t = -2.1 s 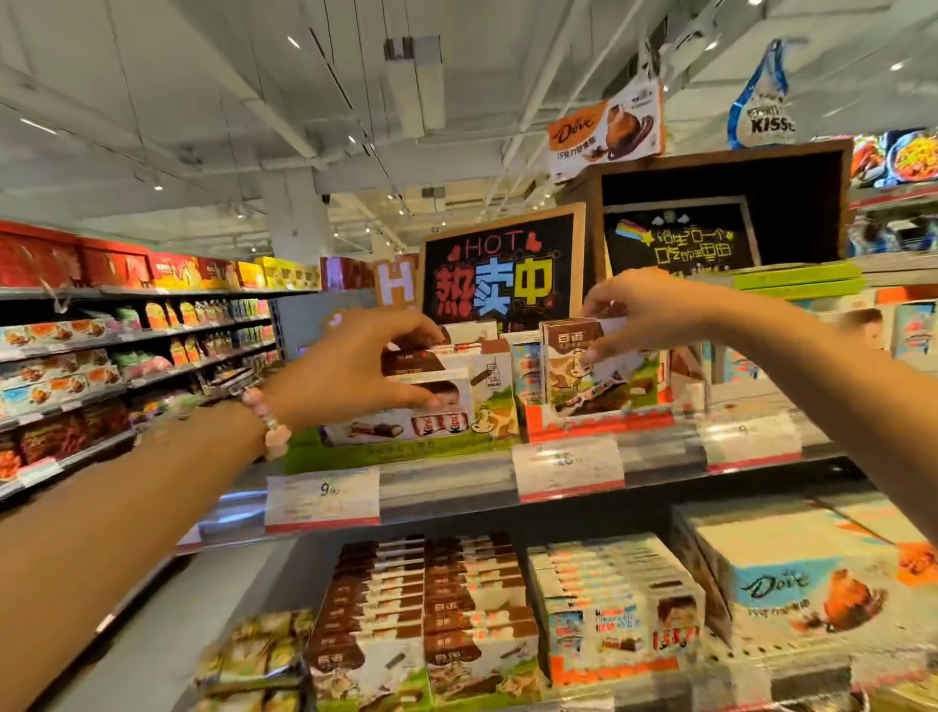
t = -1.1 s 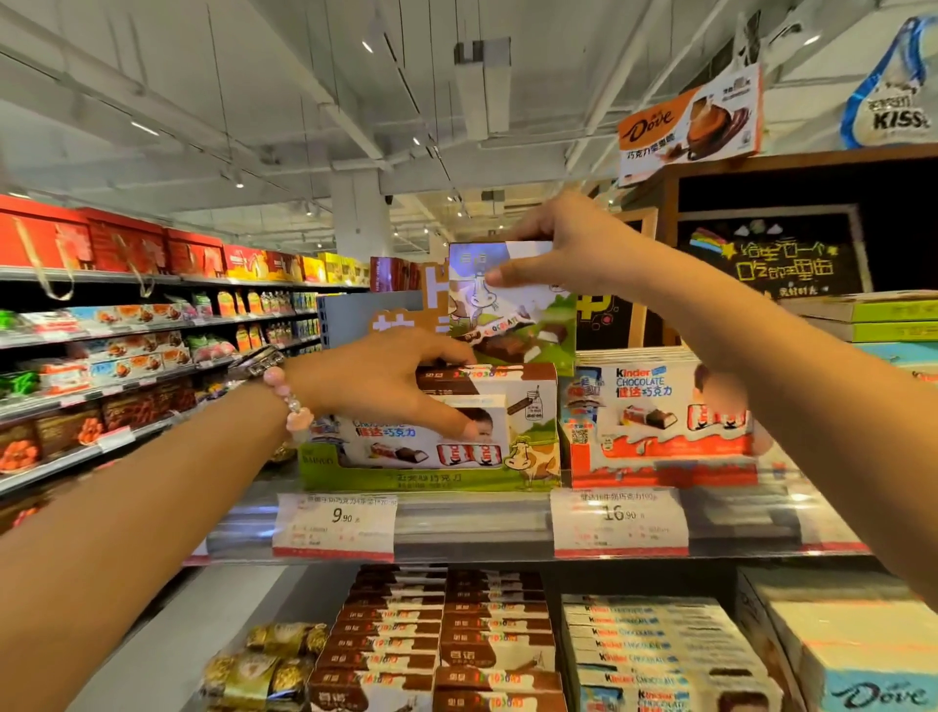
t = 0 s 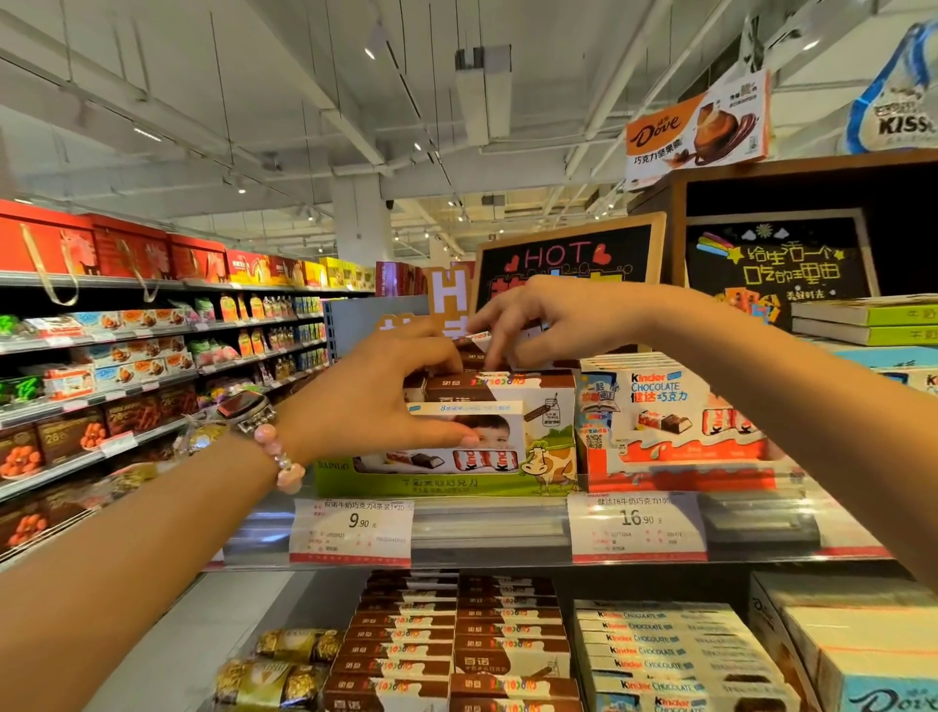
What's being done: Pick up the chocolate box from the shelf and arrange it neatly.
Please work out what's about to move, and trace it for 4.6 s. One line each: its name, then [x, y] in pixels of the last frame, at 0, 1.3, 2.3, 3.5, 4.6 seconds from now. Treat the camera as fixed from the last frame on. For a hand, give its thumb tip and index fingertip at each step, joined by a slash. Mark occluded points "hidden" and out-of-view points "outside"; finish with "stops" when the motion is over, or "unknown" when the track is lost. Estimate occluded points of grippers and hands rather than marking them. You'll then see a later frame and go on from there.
white and red Kinder chocolate box: hidden [648, 308] [679, 412] [688, 422] hidden
white and red Kinder chocolate box: [437, 443] [437, 443] [437, 443] [558, 366] [674, 412]
left hand: [481, 434]/[466, 385] [500, 411]/[513, 336] [490, 403]/[505, 353] [479, 304]/[483, 367] [574, 398]/[579, 349]
right hand: [505, 359]/[481, 371] [695, 268]/[684, 291] [716, 381]/[690, 343] [569, 271]/[555, 268] [724, 334]/[698, 332]

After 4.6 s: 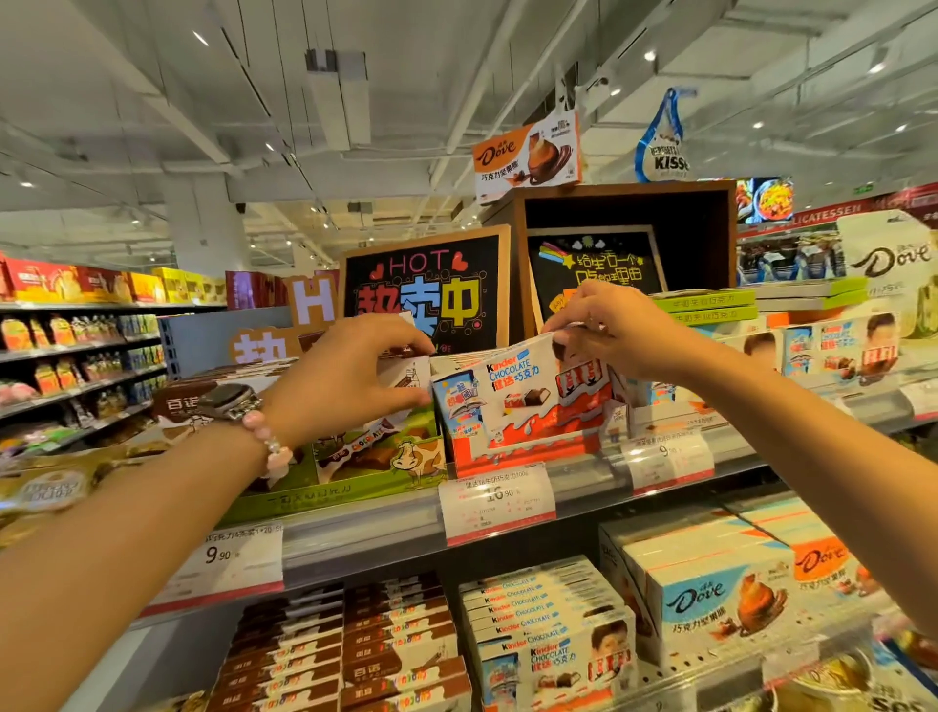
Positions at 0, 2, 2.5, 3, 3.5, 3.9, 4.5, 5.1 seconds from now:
stack of green-edged cow chocolate boxes: [703, 307] hidden hidden [801, 291] [830, 281] [780, 246] [510, 296] [283, 504]
stack of green-edged cow chocolate boxes: [809, 294] [844, 293] [843, 292] [839, 292] [811, 276] [768, 248] [566, 250] [359, 308]
right hand: [555, 327]/[537, 327] [783, 284]/[811, 300] [787, 287]/[802, 292] [788, 282]/[801, 294] [788, 263]/[786, 279] [763, 236]/[753, 251] [571, 242]/[559, 201] [386, 309]/[376, 232]

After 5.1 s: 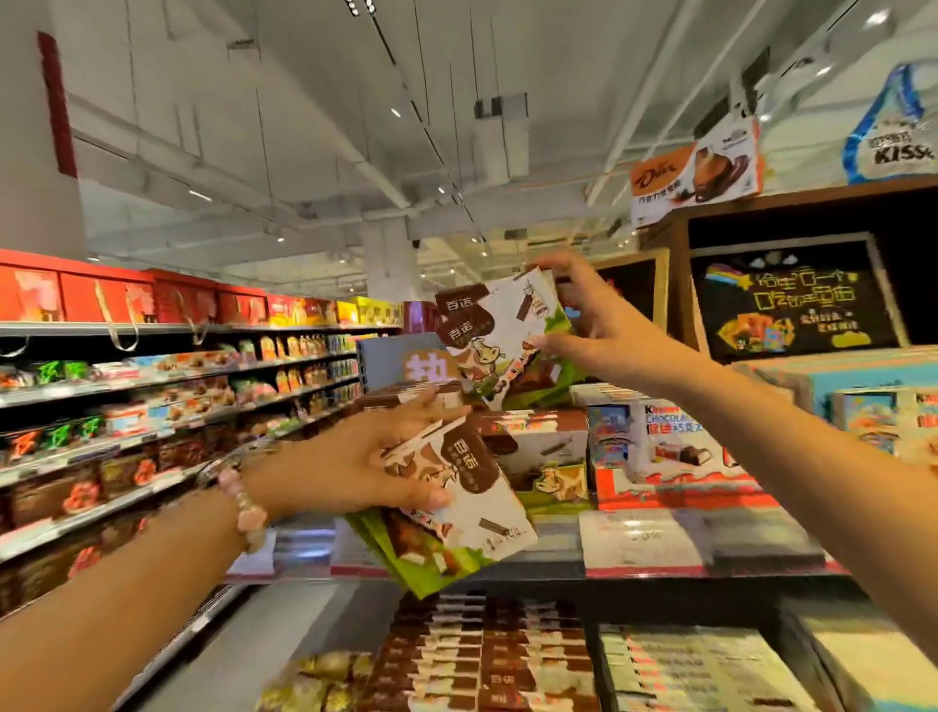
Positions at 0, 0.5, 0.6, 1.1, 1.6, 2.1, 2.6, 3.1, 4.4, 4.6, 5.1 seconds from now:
stack of green-edged cow chocolate boxes: [444, 504] [429, 514] [429, 515] [360, 381] [391, 416] [394, 420] [389, 422] [389, 432] [389, 428] hidden hidden
stack of green-edged cow chocolate boxes: [510, 339] [513, 366] [512, 366] [517, 372] [511, 376] [489, 373] [512, 364] stops
white and red Kinder chocolate box: [887, 429] [887, 429] [887, 429] [887, 429] [887, 429] [887, 429] [887, 429] [887, 429] [887, 429] [887, 429] [934, 420]
left hand: [454, 500]/[481, 439] [443, 502]/[480, 437] [440, 502]/[479, 442] [360, 372]/[373, 352] [399, 401]/[379, 361] [402, 417]/[386, 376] [380, 425]/[381, 386] [383, 440]/[389, 377] [662, 366]/[652, 351] [817, 367]/[807, 355] outside
right hand: [535, 340]/[528, 270] [529, 362]/[528, 323] [530, 364]/[526, 325] [519, 338]/[519, 320] [526, 356]/[502, 327] [434, 384]/[442, 343] [445, 401]/[435, 380] [444, 381]/[421, 366] [740, 339]/[723, 343] [920, 331]/[913, 334] outside

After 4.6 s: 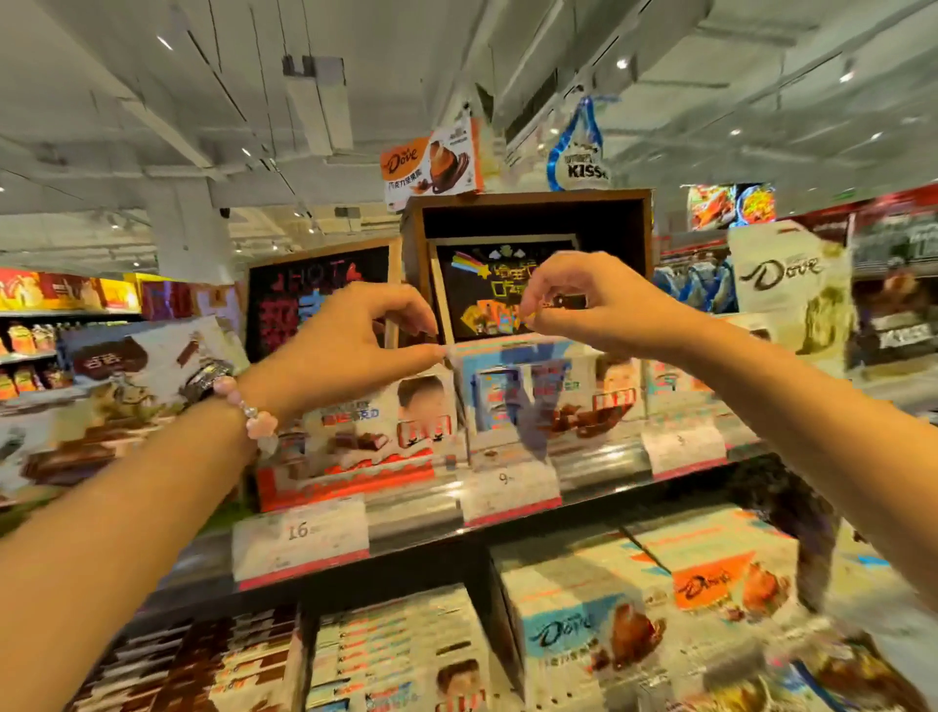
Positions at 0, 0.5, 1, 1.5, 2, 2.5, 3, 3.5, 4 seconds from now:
white and red Kinder chocolate box: [554, 393] [554, 388] [535, 356] [449, 358] [323, 503] [329, 492] [323, 495] [319, 483] [380, 362]
white and red Kinder chocolate box: [689, 382] [749, 366] [758, 343] [758, 300] [487, 264] [388, 240] [364, 343] [366, 368] hidden
left hand: [447, 351]/[442, 340] [584, 404]/[566, 360] [576, 351]/[552, 319] [536, 366]/[487, 339] [373, 500]/[328, 474] [344, 486]/[317, 460] [331, 495]/[296, 464] [328, 479]/[296, 453] [330, 463]/[317, 357]
right hand: [525, 317]/[520, 320] [679, 366]/[671, 341] [683, 332]/[675, 316] [652, 270]/[636, 253] [439, 218]/[434, 215] [382, 204]/[382, 189] [332, 318]/[313, 298] [309, 342]/[307, 334] [404, 330]/[360, 289]

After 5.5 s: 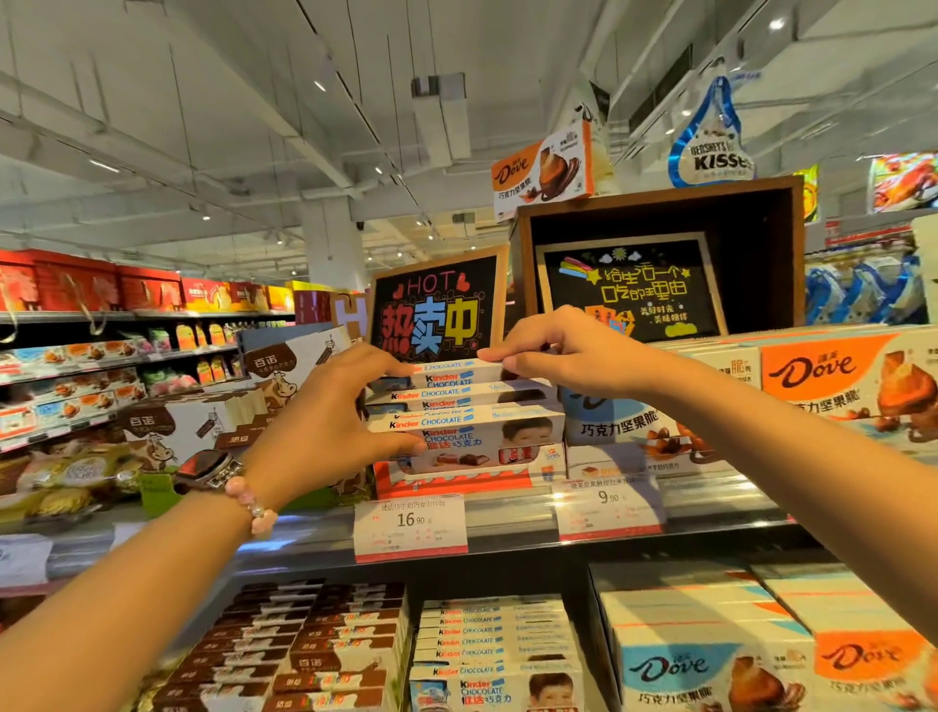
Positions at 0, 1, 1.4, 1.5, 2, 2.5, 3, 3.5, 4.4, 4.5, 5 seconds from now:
blue and white Dove chocolate box: [652, 411] [652, 411] [659, 406] [652, 404] [684, 345] [742, 256] [693, 286] [673, 348] [898, 297] [926, 305] [870, 356]
orange and white Dove chocolate box: [850, 385] [850, 385] [827, 387] [825, 386] [853, 337] [746, 343] [657, 378] [689, 414] [699, 404] stops
left hand: [427, 444]/[420, 369] [678, 389]/[648, 347] [676, 408]/[646, 358] [669, 402]/[640, 357] [677, 334]/[658, 299] [718, 256]/[691, 193] [657, 290]/[657, 223] [657, 343]/[643, 292] [743, 361]/[719, 284] [718, 380]/[693, 311] [716, 383]/[709, 352]
right hand: [504, 361]/[474, 350] [772, 334]/[755, 313] [830, 393]/[782, 315] [824, 391]/[780, 323] [837, 325]/[814, 285] [716, 321]/[693, 285] [641, 339]/[613, 300] [666, 291]/[660, 320] [923, 275]/[889, 247] outside/[913, 258] [884, 334]/[859, 309]

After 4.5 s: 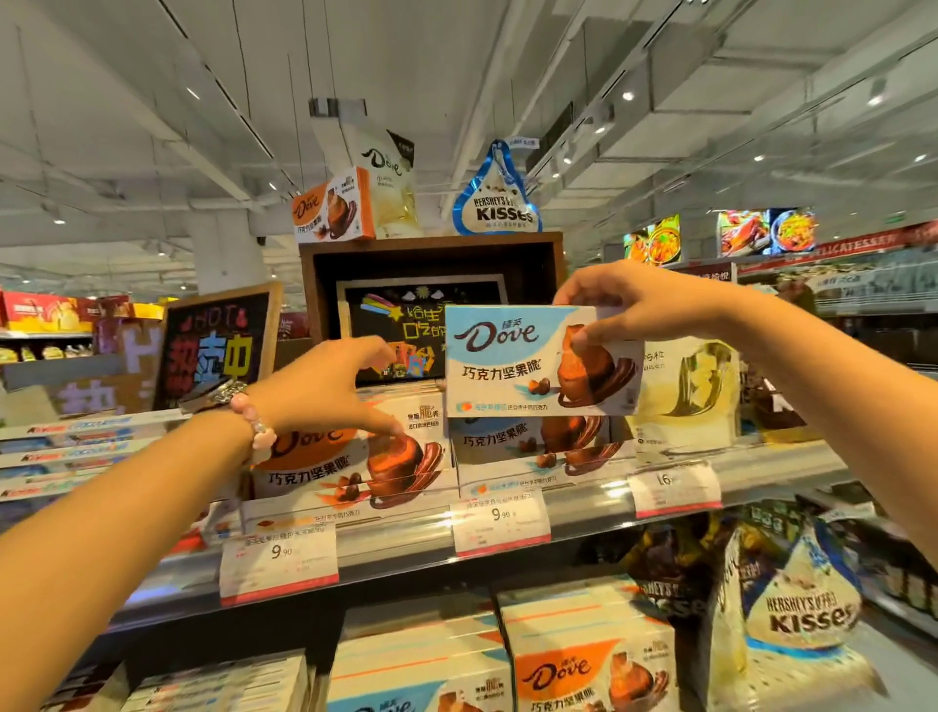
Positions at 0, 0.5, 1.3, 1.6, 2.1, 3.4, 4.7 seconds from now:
blue and white Dove chocolate box: [542, 360] [528, 401] [530, 424] [530, 424] [530, 424] hidden hidden
blue and white Dove chocolate box: hidden hidden hidden hidden [423, 291] [540, 426] [545, 426]
left hand: [406, 426]/[405, 357] [404, 429]/[414, 397] [407, 434]/[425, 395] [404, 433]/[422, 389] [400, 431]/[414, 393] [400, 425]/[412, 389] [380, 432]/[396, 395]
right hand: [571, 341]/[555, 316] [553, 380]/[537, 357] [411, 372]/[405, 386] [403, 394]/[401, 400] [491, 269]/[491, 270] [578, 393]/[571, 380] [503, 323]/[502, 329]

